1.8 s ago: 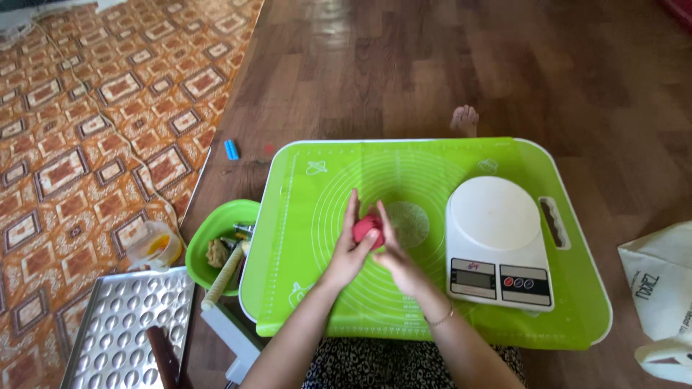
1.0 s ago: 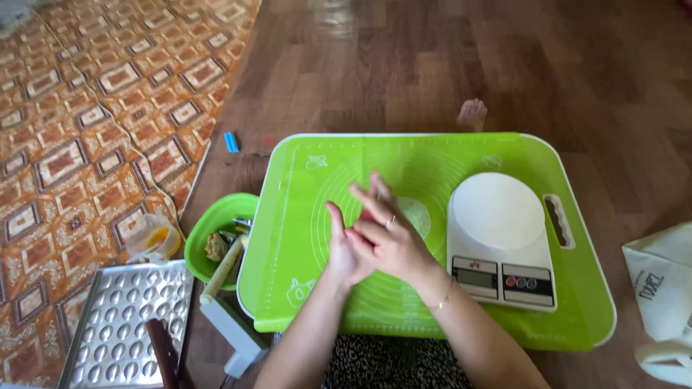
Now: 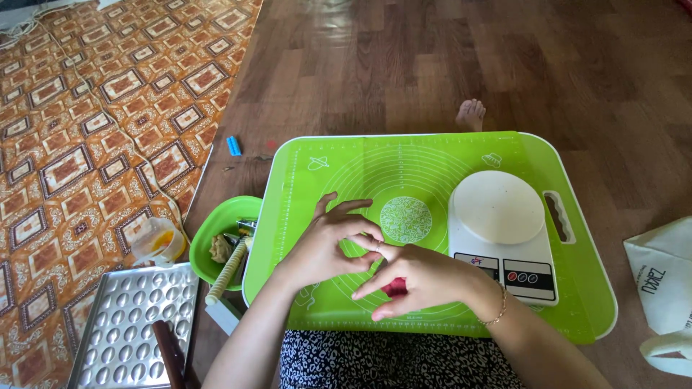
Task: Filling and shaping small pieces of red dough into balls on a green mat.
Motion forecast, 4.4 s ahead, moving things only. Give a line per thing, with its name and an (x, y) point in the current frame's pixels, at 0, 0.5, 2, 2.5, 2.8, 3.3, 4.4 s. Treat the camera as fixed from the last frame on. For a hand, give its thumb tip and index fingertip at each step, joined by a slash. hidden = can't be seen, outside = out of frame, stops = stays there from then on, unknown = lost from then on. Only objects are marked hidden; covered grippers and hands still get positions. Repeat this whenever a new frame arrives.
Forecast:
red dough: (396, 286) (422, 238) (393, 230) (372, 213) (410, 205) (404, 208) (397, 211)
left hand: (376, 258)/(379, 243) (273, 193)/(267, 185) (331, 172)/(336, 172) (349, 171)/(362, 158) (315, 167)/(298, 150) (276, 168)/(262, 155) (279, 181)/(269, 168)
right hand: (377, 316)/(360, 297) (423, 196)/(404, 222) (410, 198)/(395, 209) (382, 187)/(373, 181) (431, 183)/(411, 188) (424, 185)/(404, 192) (414, 186)/(396, 195)

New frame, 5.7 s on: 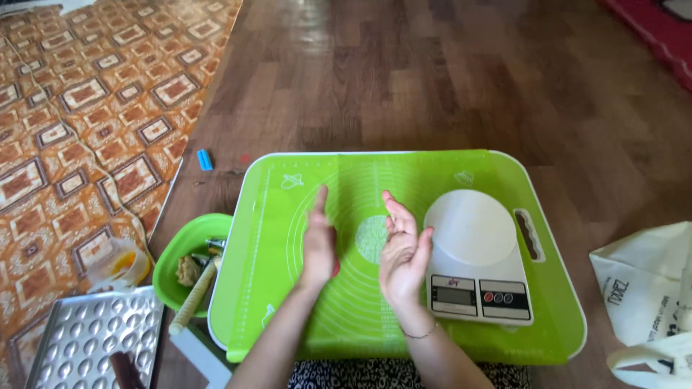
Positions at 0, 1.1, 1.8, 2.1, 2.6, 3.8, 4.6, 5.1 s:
red dough: (335, 266) (332, 246) (341, 261) (345, 252) (350, 239) hidden (342, 272) (366, 256)
left hand: (324, 218)/(327, 195) (320, 200)/(307, 173) (356, 232)/(363, 229) (374, 233)/(372, 204) (359, 235)/(350, 226) (348, 249)/(344, 240) (347, 245)/(350, 274) (359, 224)/(357, 221)
right hand: (432, 234)/(392, 199) (431, 239)/(401, 228) (418, 239)/(392, 232) (441, 237)/(405, 208) (434, 234)/(405, 200) (417, 238)/(397, 209) (416, 237)/(394, 209) (396, 273)/(382, 223)

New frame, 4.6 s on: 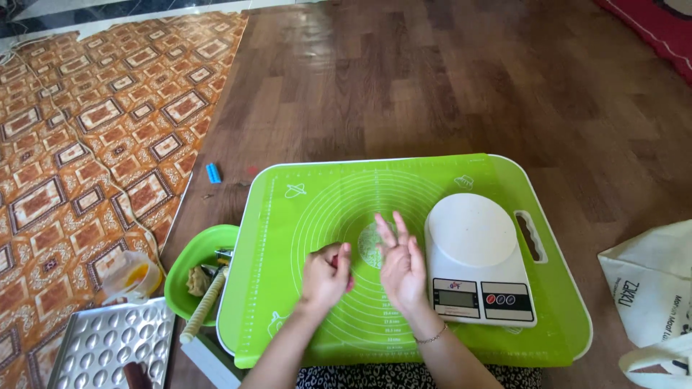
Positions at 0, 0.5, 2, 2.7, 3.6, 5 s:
red dough: (344, 272) (367, 255) (354, 227) (376, 237) hidden (343, 243)
left hand: (349, 246)/(352, 274) (359, 224)/(358, 222) (314, 194)/(362, 214) (343, 221)/(351, 188) (331, 207)/(368, 199) (318, 216)/(345, 233)
right hand: (416, 236)/(394, 209) (395, 271)/(382, 223) (352, 242)/(345, 205) (410, 213)/(377, 225) (351, 247)/(339, 216) (380, 295)/(378, 282)

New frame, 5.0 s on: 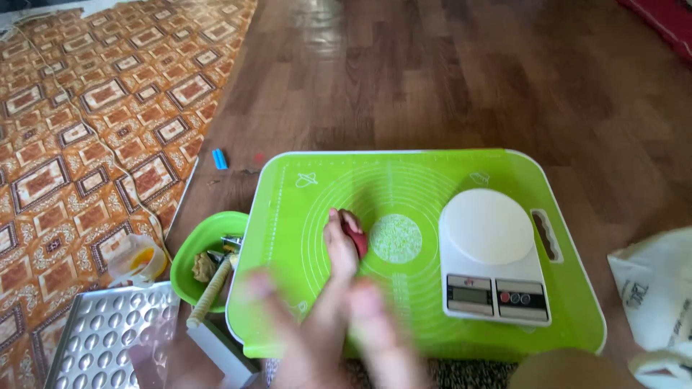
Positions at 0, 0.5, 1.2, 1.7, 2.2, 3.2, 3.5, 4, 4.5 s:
red dough: (356, 239) (360, 239) (357, 237) (359, 231) (362, 226) (367, 225) (369, 225) (393, 235) (341, 242)
left hand: (331, 211)/(357, 229) (332, 213)/(360, 229) (331, 209)/(360, 228) (320, 210)/(344, 217) (332, 209)/(376, 194) (316, 210)/(340, 220) (339, 206)/(389, 217) (369, 220)/(373, 192) (310, 213)/(339, 230)
right hand: (397, 295)/(393, 281) outside/(274, 340) (322, 309)/(314, 254) (324, 263)/(321, 227) (367, 223)/(356, 227) (336, 260)/(324, 223) (376, 228)/(359, 216) (433, 214)/(392, 224) (342, 267)/(334, 218)

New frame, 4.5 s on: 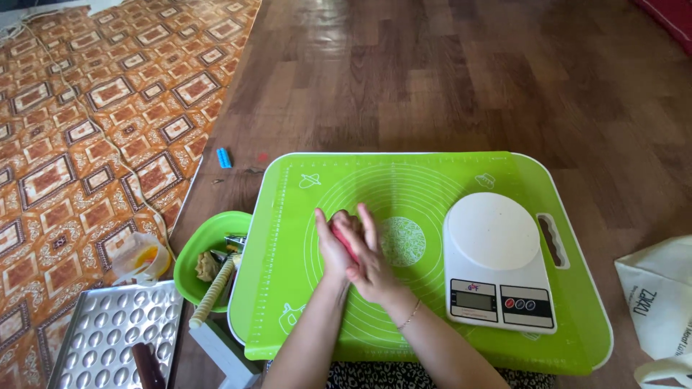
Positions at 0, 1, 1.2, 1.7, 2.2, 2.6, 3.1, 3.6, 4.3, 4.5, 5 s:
red dough: (345, 242) (390, 237) (399, 236) (352, 239) (372, 236) (400, 228) (354, 258) (391, 253) (361, 238) (362, 266) (394, 247)
left hand: (315, 213)/(344, 231) (354, 211)/(385, 195) (373, 228)/(385, 195) (325, 222)/(353, 236) (335, 215)/(356, 200) (379, 236)/(388, 194) (323, 211)/(343, 230) (345, 223)/(386, 201) (346, 224)/(376, 236) (336, 223)/(363, 227) (352, 226)/(376, 201)
right hand: (346, 268)/(338, 218) (414, 215)/(387, 239) (431, 200)/(402, 221) (369, 250)/(366, 201) (388, 221)/(362, 226) (435, 200)/(404, 222) (345, 272)/(332, 224) (414, 240)/(380, 249) (367, 255)/(350, 221) (347, 270)/(337, 234) (430, 226)/(389, 241)

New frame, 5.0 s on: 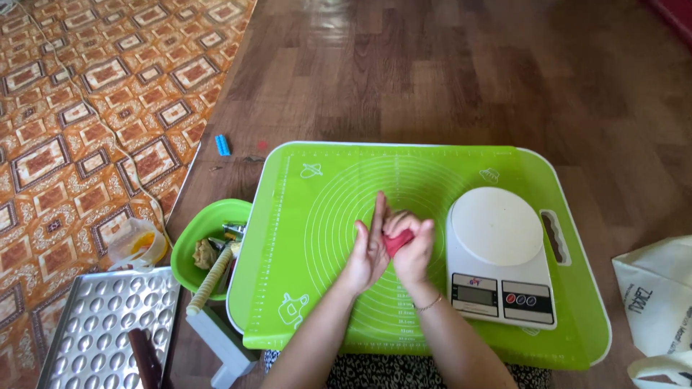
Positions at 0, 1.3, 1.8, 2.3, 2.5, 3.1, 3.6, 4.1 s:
red dough: (397, 242) (396, 228) (383, 238) (358, 240) (375, 236) (399, 231) (364, 229) (386, 234)
left hand: (356, 220)/(380, 195) (388, 231)/(398, 223) (377, 227)/(374, 192) (324, 215)/(358, 235) (330, 205)/(385, 206) (374, 216)/(385, 191) (357, 213)/(357, 194) (356, 211)/(406, 229)
right hand: (435, 222)/(392, 236) (438, 224)/(390, 214) (422, 209)/(389, 229) (358, 264)/(352, 212) (380, 245)/(362, 213) (445, 206)/(411, 223) (367, 245)/(358, 202) (360, 238)/(372, 218)

